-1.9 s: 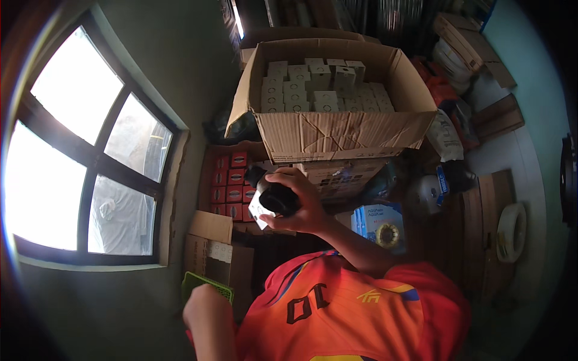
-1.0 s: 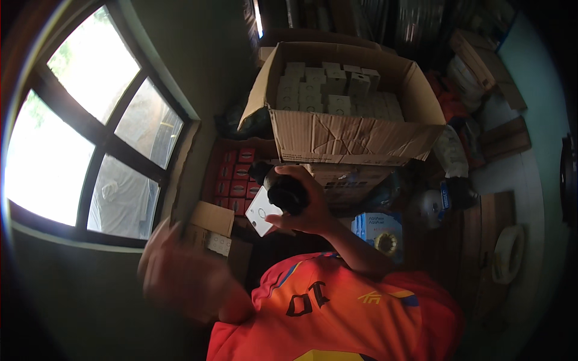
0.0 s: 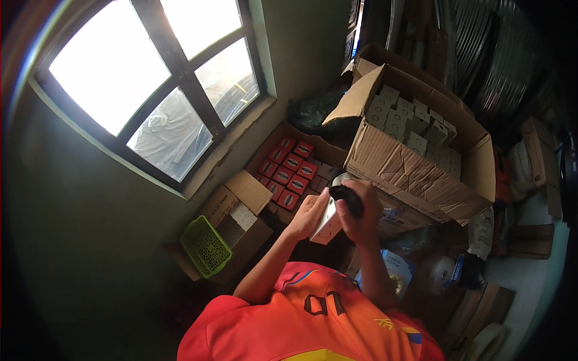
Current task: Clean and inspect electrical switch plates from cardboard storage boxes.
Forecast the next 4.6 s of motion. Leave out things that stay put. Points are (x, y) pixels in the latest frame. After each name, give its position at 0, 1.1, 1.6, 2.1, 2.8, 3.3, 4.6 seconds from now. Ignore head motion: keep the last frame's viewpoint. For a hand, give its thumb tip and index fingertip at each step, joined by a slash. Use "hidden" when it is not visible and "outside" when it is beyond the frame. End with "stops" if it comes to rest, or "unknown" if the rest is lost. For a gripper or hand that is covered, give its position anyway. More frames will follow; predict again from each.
white plastic electrical switch box: (327, 219) (316, 210) (329, 202) (344, 195) (336, 192) (334, 197) (334, 206)
black cleaning cloth: (346, 197) (334, 189) (328, 173) (310, 177) (306, 180) (311, 189) (328, 165)
left hand: (323, 186)/(330, 208) (314, 186)/(331, 189) (308, 176)/(322, 178) (295, 177)/(312, 175) (278, 169)/(300, 164) (293, 179)/(316, 189) (329, 167)/(324, 172)
right hand: (336, 201)/(344, 183) (317, 208)/(352, 175) (321, 210)/(335, 182) (363, 197)/(354, 181) (357, 182)/(336, 170) (349, 185)/(327, 180) (362, 183)/(351, 170)

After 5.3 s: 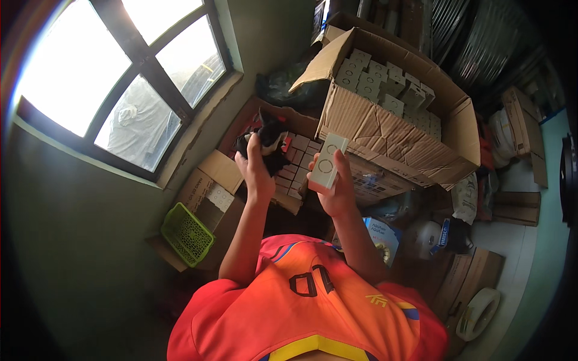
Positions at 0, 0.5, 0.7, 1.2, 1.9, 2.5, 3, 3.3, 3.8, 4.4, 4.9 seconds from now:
white plastic electrical switch box: (327, 163) (330, 161) (332, 163) (324, 166) (313, 163) (312, 162) (312, 154) (326, 132) (325, 146) (324, 162) (305, 169)
black cleaning cloth: (265, 142) (301, 139) (299, 150) (293, 136) (256, 130) (291, 143) (282, 132) (327, 157) (328, 136) (289, 142) (307, 141)
left hand: (255, 138)/(259, 135) (305, 148)/(292, 145) (304, 153)/(294, 148) (295, 143)/(287, 141) (256, 122)/(254, 117) (294, 143)/(285, 147) (282, 118)/(281, 126) (328, 159)/(310, 152) (327, 146)/(310, 141) (293, 130)/(295, 136) (278, 135)/(278, 129)
right hand: (343, 152)/(328, 146) (326, 147)/(324, 148) (324, 148)/(326, 154) (319, 148)/(318, 156) (333, 151)/(311, 139) (314, 147)/(303, 138) (329, 153)/(310, 141) (344, 136)/(319, 121) (337, 147)/(318, 139) (353, 154)/(325, 139) (328, 164)/(303, 153)

